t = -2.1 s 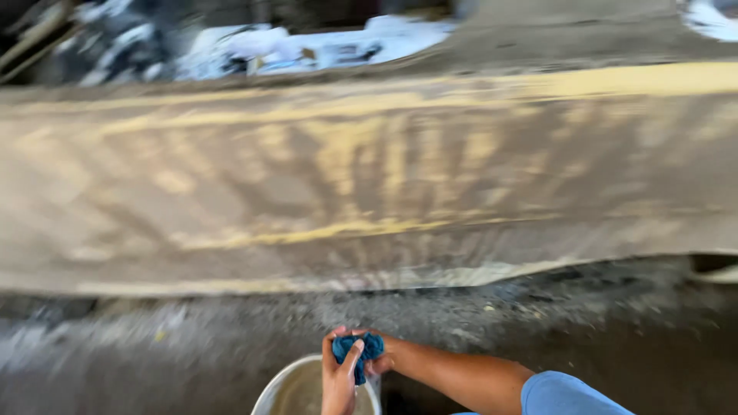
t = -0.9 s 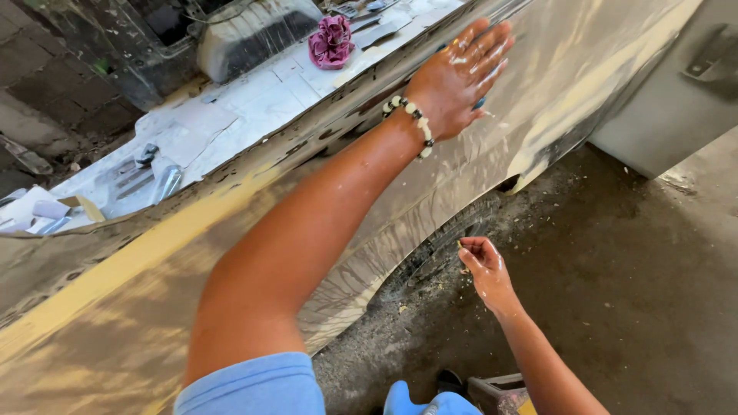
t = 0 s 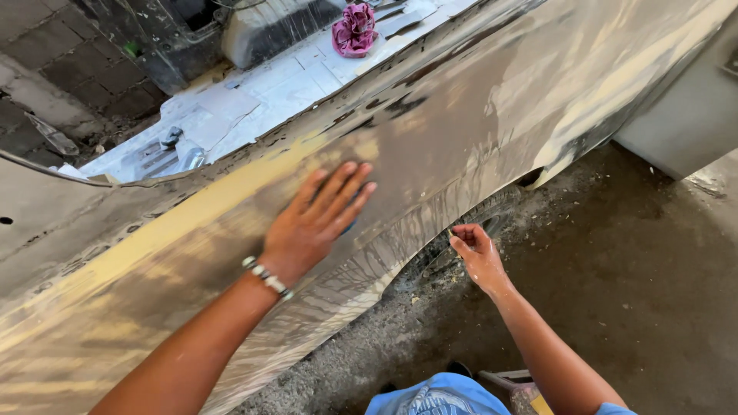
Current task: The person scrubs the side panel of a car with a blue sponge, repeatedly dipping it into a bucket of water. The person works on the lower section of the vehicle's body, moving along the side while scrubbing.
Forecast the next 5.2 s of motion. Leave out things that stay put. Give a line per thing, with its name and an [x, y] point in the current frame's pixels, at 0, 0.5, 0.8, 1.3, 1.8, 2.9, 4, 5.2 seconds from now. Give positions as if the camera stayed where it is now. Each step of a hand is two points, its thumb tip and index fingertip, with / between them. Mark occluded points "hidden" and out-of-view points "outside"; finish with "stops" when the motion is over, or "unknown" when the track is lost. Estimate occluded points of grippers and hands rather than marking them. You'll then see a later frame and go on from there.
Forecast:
blue sponge cloth: [345, 226] hidden hidden hidden hidden [262, 321] hidden outside
small black sanding block: [453, 234] [475, 252] [474, 262] [448, 268] [479, 278] [399, 294] [476, 261] outside
left hand: [332, 206]/[373, 178] [498, 132]/[525, 86] [456, 166]/[478, 141] [318, 274]/[349, 249] [442, 191]/[465, 166] [248, 333]/[273, 309] [496, 129]/[522, 99] outside
right hand: [453, 239]/[455, 231] [472, 257]/[474, 250] [472, 266]/[474, 258] [447, 272]/[449, 265] [477, 283]/[479, 276] [399, 298]/[401, 291] [472, 266]/[473, 261] outside

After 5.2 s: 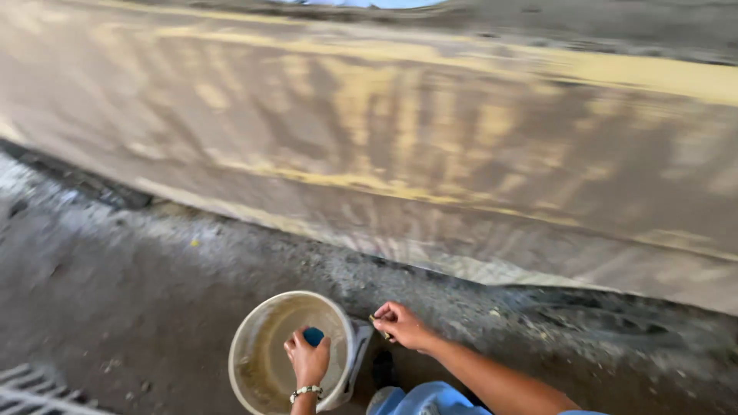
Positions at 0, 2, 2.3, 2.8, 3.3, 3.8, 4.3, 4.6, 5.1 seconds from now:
blue sponge cloth: [312, 337] [353, 358] [384, 330] outside outside outside outside outside outside
small black sanding block: [379, 325] hidden hidden [574, 335] outside outside outside outside outside
left hand: [327, 335]/[304, 323] [334, 338]/[353, 344] [376, 308]/[381, 299] outside outside outside outside outside outside
right hand: [377, 320]/[377, 314] [354, 352]/[351, 374] [387, 335]/[378, 330] [580, 331]/[575, 328] outside outside outside outside outside

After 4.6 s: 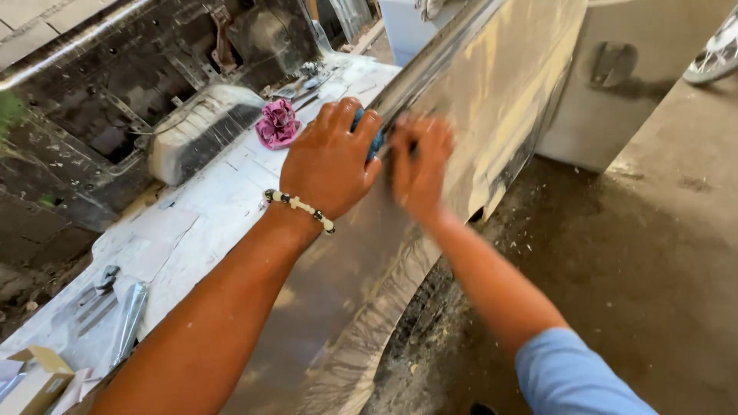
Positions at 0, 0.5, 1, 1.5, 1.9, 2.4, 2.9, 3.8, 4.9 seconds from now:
blue sponge cloth: [369, 131] [379, 132] [383, 140] [382, 140] [382, 137] [384, 137] [387, 134] [395, 124] [392, 121]
small black sanding block: [411, 138] [454, 103] [456, 112] [427, 150] [439, 143] [419, 187] [435, 183] [448, 180] [417, 233]
left hand: [378, 164]/[374, 119] [382, 164]/[384, 119] [381, 169]/[387, 123] [383, 167]/[388, 122] [382, 167]/[389, 123] [383, 169]/[392, 124] [384, 164]/[395, 119] [389, 161]/[403, 117] [390, 157]/[404, 117]
right hand: [395, 141]/[400, 128] [439, 117]/[439, 119] [444, 118]/[447, 116] [421, 151]/[424, 141] [435, 144]/[437, 146] [423, 183]/[426, 178] [429, 184]/[435, 179] [443, 183]/[448, 176] [413, 240]/[417, 230]

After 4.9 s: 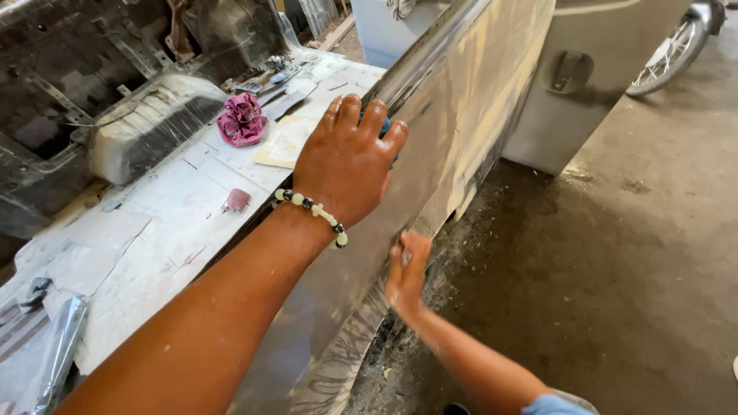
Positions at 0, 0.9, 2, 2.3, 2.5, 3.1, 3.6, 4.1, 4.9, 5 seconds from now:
small black sanding block: [402, 240] [405, 222] [421, 161] [440, 127] [397, 186] [432, 109] [441, 112] [409, 168] [403, 192] [392, 204]
left hand: [382, 164]/[397, 125] [384, 164]/[400, 120] [376, 151]/[391, 118] [376, 154]/[393, 117] [377, 158]/[392, 119] [380, 156]/[395, 117] [387, 153]/[401, 116] stops
right hand: [398, 247]/[403, 237] [401, 226]/[408, 218] [412, 165]/[418, 161] [428, 135]/[434, 132] [389, 195]/[397, 188] [422, 124]/[429, 118] [430, 116]/[439, 111] [406, 153]/[412, 156] [390, 185]/[396, 183] [382, 212]/[387, 212]

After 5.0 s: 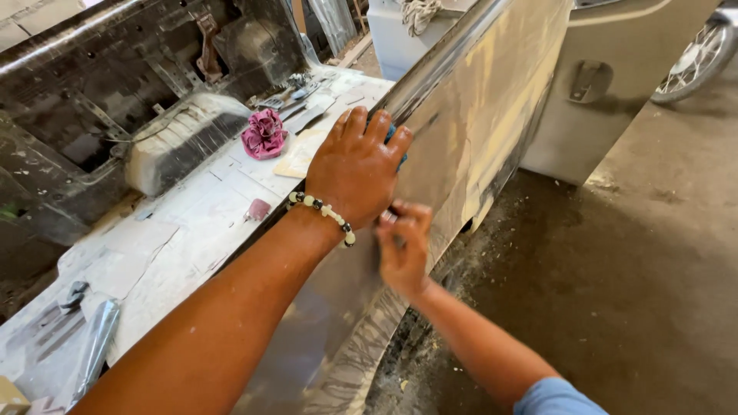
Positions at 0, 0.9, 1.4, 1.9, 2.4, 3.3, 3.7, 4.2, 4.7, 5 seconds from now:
blue sponge cloth: [394, 138] [395, 136] [400, 139] [398, 137] [375, 163] [332, 211] [332, 181] [433, 144] [430, 134] [432, 117]
small black sanding block: [392, 216] [405, 227] [417, 221] [443, 204] [423, 200] [437, 224] [417, 221] [462, 125] [451, 114] [448, 119]
left hand: [390, 164]/[402, 127] [393, 160]/[406, 128] [394, 159]/[413, 129] [394, 164]/[412, 134] [398, 149]/[404, 133] [386, 270]/[382, 230] [391, 216]/[405, 176] [437, 150]/[442, 103] [435, 146]/[447, 93] [437, 137]/[438, 105]
right hand: [382, 224]/[387, 224] [403, 226]/[412, 224] [412, 227]/[419, 221] [436, 202]/[441, 201] [417, 205]/[425, 199] [432, 227]/[436, 221] [409, 229]/[418, 216] [450, 114]/[458, 116] [444, 115]/[449, 111] [452, 106]/[456, 106]

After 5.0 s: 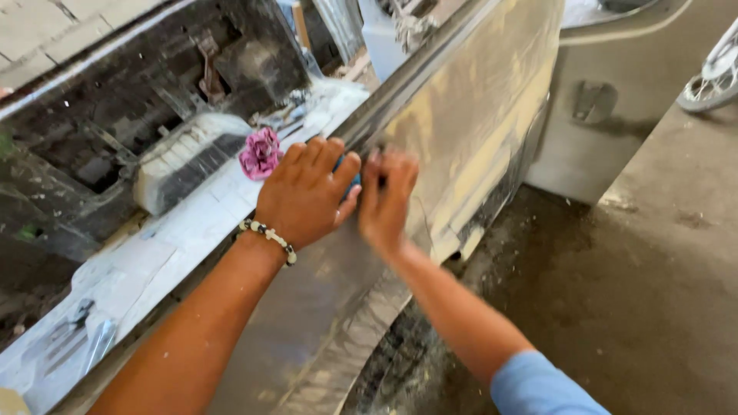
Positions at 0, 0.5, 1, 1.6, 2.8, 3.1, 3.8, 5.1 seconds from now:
blue sponge cloth: [349, 173] [349, 189] [352, 197] [349, 188] [362, 169] [364, 165] [347, 154] [348, 147]
small black sanding block: [381, 168] [385, 156] [435, 98] [382, 173] [411, 177] [380, 213] [376, 170] [387, 216]
left hand: [358, 192]/[355, 161] [355, 197]/[351, 172] [357, 199]/[355, 173] [356, 195]/[351, 170] [417, 124]/[428, 113] [363, 185]/[367, 178] [344, 181]/[359, 159] [345, 179]/[357, 153]
right hand: [384, 154]/[388, 155] [376, 150]/[380, 158] [417, 101]/[417, 105] [378, 187]/[378, 178] [403, 173]/[408, 172] [371, 213]/[376, 209] [374, 178]/[377, 177] [382, 223]/[385, 218]

